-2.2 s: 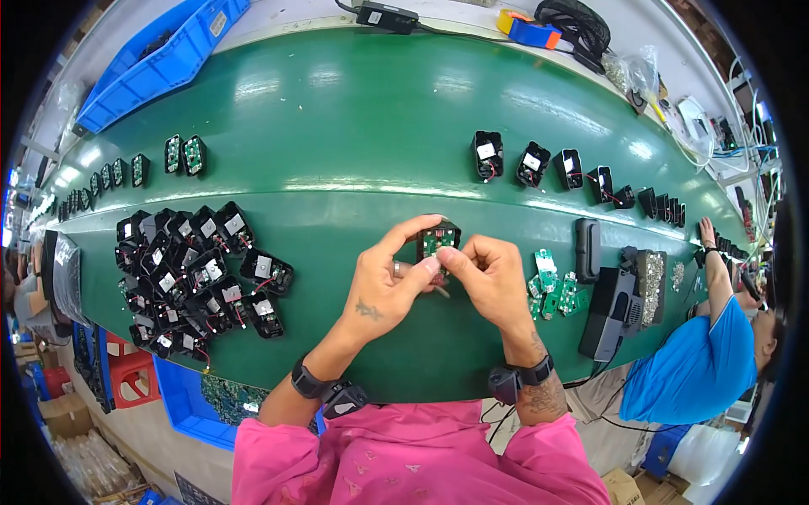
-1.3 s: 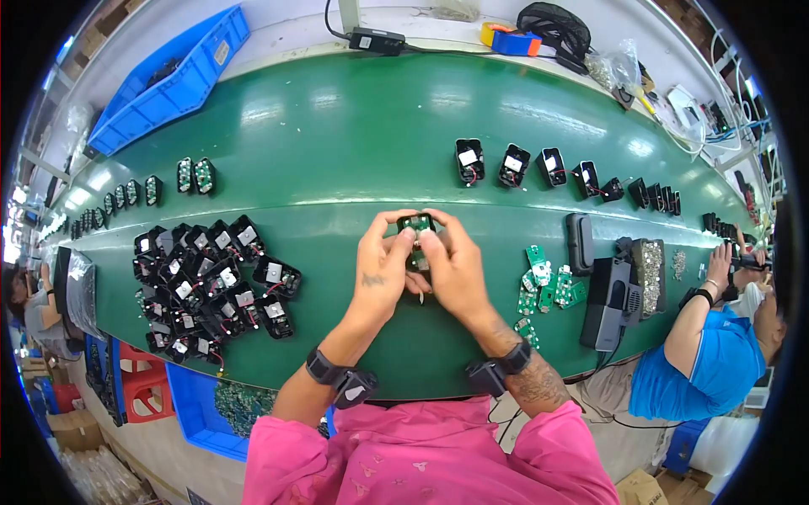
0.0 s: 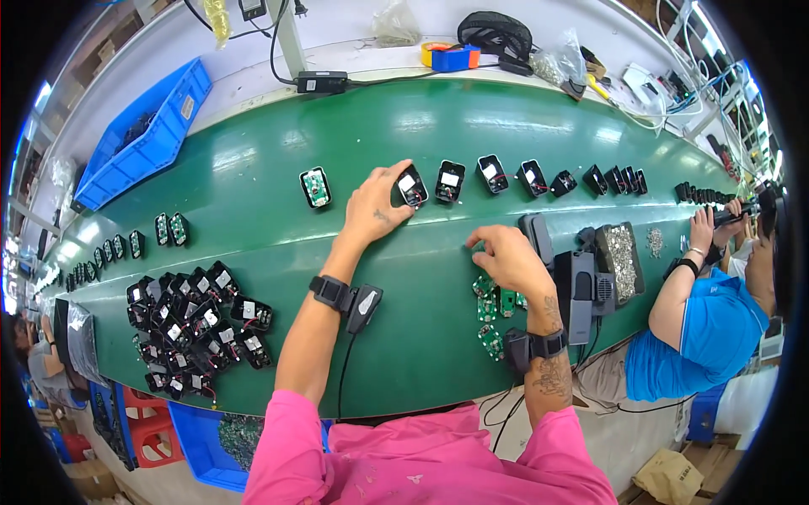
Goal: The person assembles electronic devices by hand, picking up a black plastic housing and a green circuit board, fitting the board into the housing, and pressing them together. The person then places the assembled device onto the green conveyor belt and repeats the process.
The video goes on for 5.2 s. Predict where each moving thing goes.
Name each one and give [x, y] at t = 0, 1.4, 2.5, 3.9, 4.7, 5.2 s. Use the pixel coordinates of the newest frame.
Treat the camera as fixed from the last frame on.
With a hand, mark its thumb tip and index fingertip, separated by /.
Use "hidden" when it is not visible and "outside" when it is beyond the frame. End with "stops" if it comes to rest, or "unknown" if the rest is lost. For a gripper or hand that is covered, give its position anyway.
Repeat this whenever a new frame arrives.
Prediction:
black plastic housing: [411, 187] [357, 241] [372, 246] [375, 256] [365, 251] [379, 263]
green circuit board: hidden [383, 296] [389, 265] [380, 266] [378, 265] [378, 274]
left hand: [402, 215]/[407, 163] [376, 264]/[380, 254] [393, 279]/[373, 228] [394, 277]/[394, 247] [390, 272]/[385, 237] [387, 284]/[386, 250]
right hand: [478, 259]/[474, 235] [387, 266]/[383, 275] [406, 242]/[412, 252] [384, 273]/[380, 266] [388, 272]/[385, 265] [387, 263]/[385, 257]

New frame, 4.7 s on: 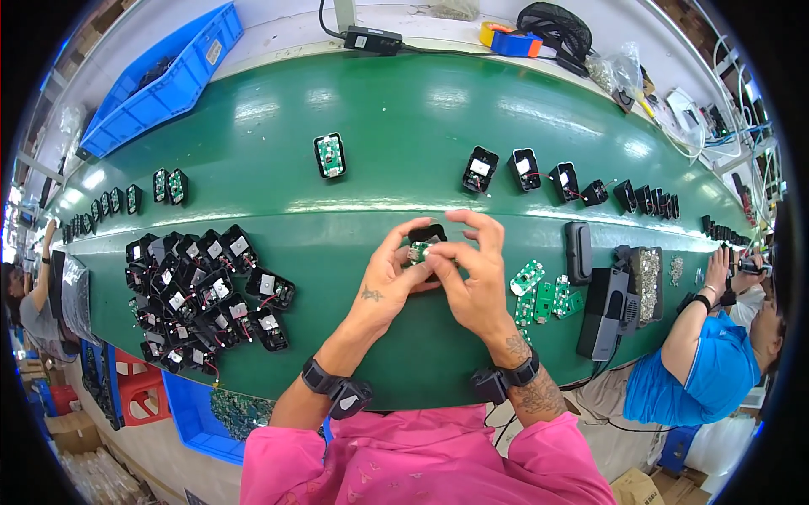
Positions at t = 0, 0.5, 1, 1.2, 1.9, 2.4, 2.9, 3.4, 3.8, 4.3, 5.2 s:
black plastic housing: [426, 242] [425, 257] [414, 237] [412, 232] [433, 251] [417, 239] [427, 243] [426, 243] [427, 244] [419, 240] [436, 234]
green circuit board: [421, 252] [420, 262] [418, 246] [415, 246] [420, 261] [420, 250] [423, 257] [422, 259] [425, 260] [428, 254] [437, 245]
left hand: [434, 262]/[430, 221] [427, 274]/[428, 236] [415, 253]/[405, 211] [416, 253]/[405, 210] [430, 271]/[431, 230] [422, 260]/[421, 220] [418, 266]/[431, 227] [418, 270]/[429, 228] [417, 269]/[431, 231] [409, 267]/[424, 230] [432, 264]/[435, 210]
right hand: [432, 262]/[431, 254] [431, 251]/[430, 245] [439, 248]/[443, 242] [444, 243]/[449, 244] [442, 267]/[432, 256] [434, 261]/[435, 257] [437, 269]/[439, 267] [439, 271]/[439, 268] [438, 272]/[438, 267] [432, 267]/[434, 267] [452, 245]/[455, 251]

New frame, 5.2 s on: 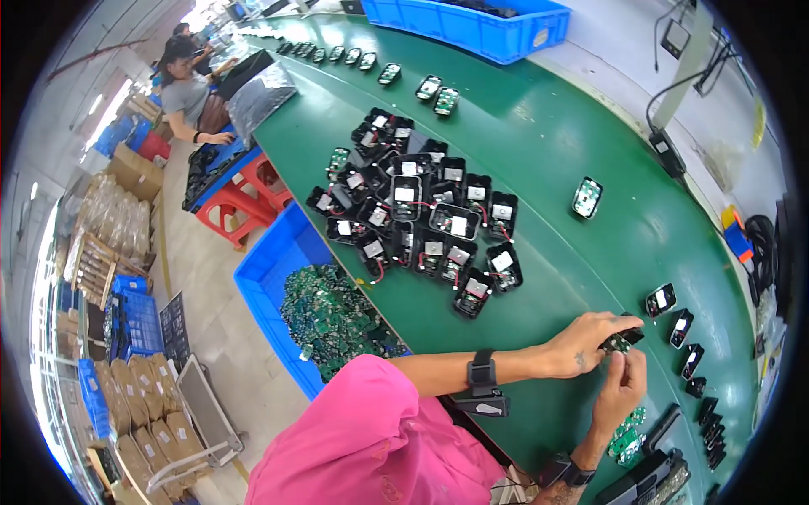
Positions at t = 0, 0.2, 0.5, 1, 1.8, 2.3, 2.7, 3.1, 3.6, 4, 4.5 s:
black plastic housing: [624, 337] [625, 355] [621, 356] [622, 339] [608, 333] [591, 318] [590, 318] [604, 337] [604, 340] [607, 341] [610, 326]
green circuit board: [617, 345] [632, 361] [616, 370] [610, 349] [607, 336] [590, 335] [587, 330] [601, 340] [603, 342] [607, 342] [609, 326]
left hand: [602, 354]/[639, 322] [605, 360]/[638, 336] [611, 360]/[634, 341] [598, 337]/[634, 317] [607, 333]/[617, 315] [582, 331]/[611, 303] [586, 324]/[614, 302] [605, 334]/[614, 318] [604, 331]/[612, 321] [608, 331]/[617, 322] [615, 320]/[623, 307]
right hand: [624, 353]/[619, 358] [645, 357]/[633, 369] [641, 356]/[627, 372] [616, 349]/[610, 361] [608, 345]/[616, 337] [610, 346]/[604, 350] [604, 341]/[595, 349] [608, 348]/[611, 346] [609, 345]/[622, 320] [609, 343]/[622, 318] [612, 340]/[634, 320]

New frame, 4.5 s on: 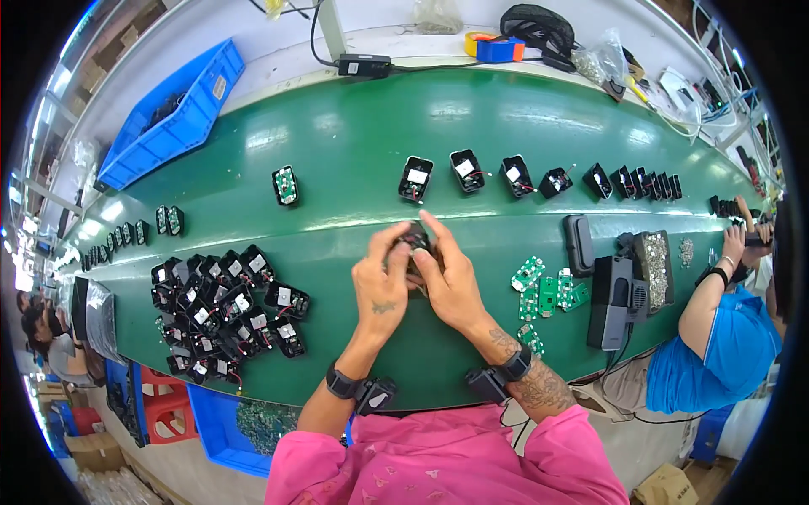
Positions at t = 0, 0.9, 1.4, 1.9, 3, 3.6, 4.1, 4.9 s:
black plastic housing: [412, 244] [307, 181] stops
black plastic housing: [415, 178] [405, 179] [411, 244] [416, 247] [428, 250] [408, 233] [419, 238] [423, 240]
green circuit board: [412, 245] [307, 181] stops
green circuit board: [527, 274] [508, 263] [429, 216] [421, 240] [415, 269] [414, 250] [422, 258] [424, 261]
left hand: [403, 239]/[403, 221] [413, 205]/[410, 155] [425, 270]/[431, 254] [424, 263]/[430, 265] [433, 273]/[428, 233] [414, 260]/[405, 218] [417, 267]/[422, 224] [421, 269]/[421, 223]
right hand: [422, 253]/[427, 217] [518, 272]/[518, 253] [442, 225]/[433, 208] [441, 252]/[433, 236] [427, 263]/[424, 257] [428, 265]/[431, 263] [436, 270]/[437, 268] [439, 271]/[443, 271]

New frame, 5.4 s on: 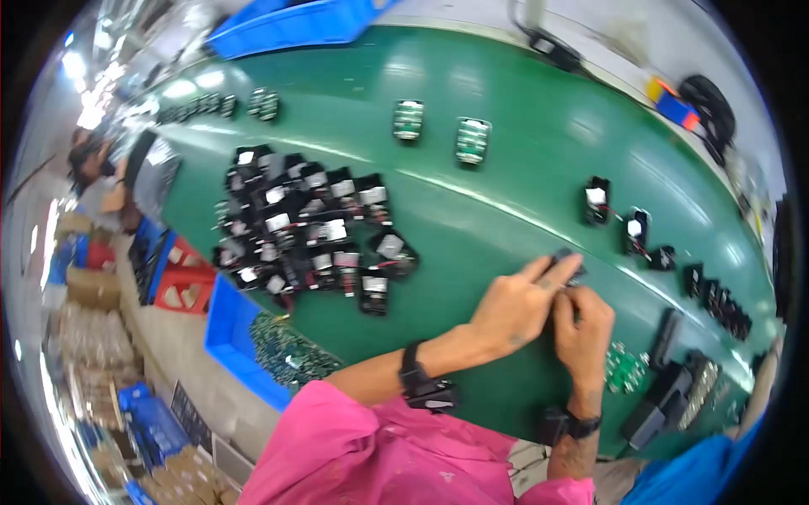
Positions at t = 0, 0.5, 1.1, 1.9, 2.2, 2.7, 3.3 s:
black plastic housing: [568, 266] [557, 265] [554, 272] stops
left hand: [547, 292]/[569, 249] [537, 295]/[556, 246] [523, 279]/[552, 249] [539, 265]/[546, 243] [540, 264]/[547, 244] [538, 264]/[543, 250] [540, 267]/[545, 251]
right hand: [561, 296]/[563, 299] [548, 287]/[556, 285] [538, 290]/[539, 307] [550, 277]/[556, 270] [551, 276]/[561, 240] stops

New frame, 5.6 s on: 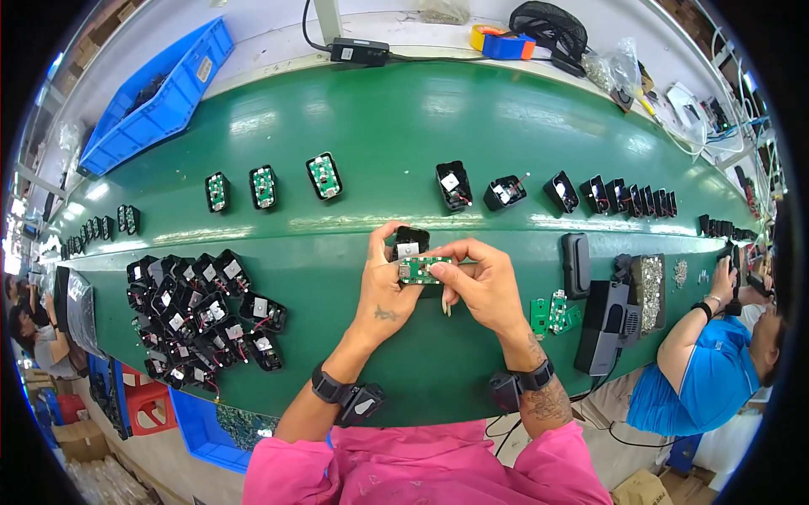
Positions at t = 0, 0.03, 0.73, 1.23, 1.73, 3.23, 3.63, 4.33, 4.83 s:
black plastic housing: [410, 246] [409, 245] [434, 279] [424, 252] [428, 252] [422, 262] [428, 263] [424, 265] [430, 269]
left hand: [430, 275]/[432, 237] [432, 276]/[430, 230] [433, 287]/[437, 246] [419, 276]/[412, 233] [414, 277]/[419, 236] [419, 286]/[421, 237] [425, 288]/[427, 241] [406, 275]/[415, 237] [421, 274]/[421, 239]
right hand: [435, 268]/[436, 259] [435, 269]/[437, 258] [433, 278]/[429, 264] [444, 268]/[445, 262] [439, 279]/[441, 276] [441, 269]/[447, 261] [444, 268]/[445, 270] [432, 283]/[442, 298] [439, 270]/[447, 281]

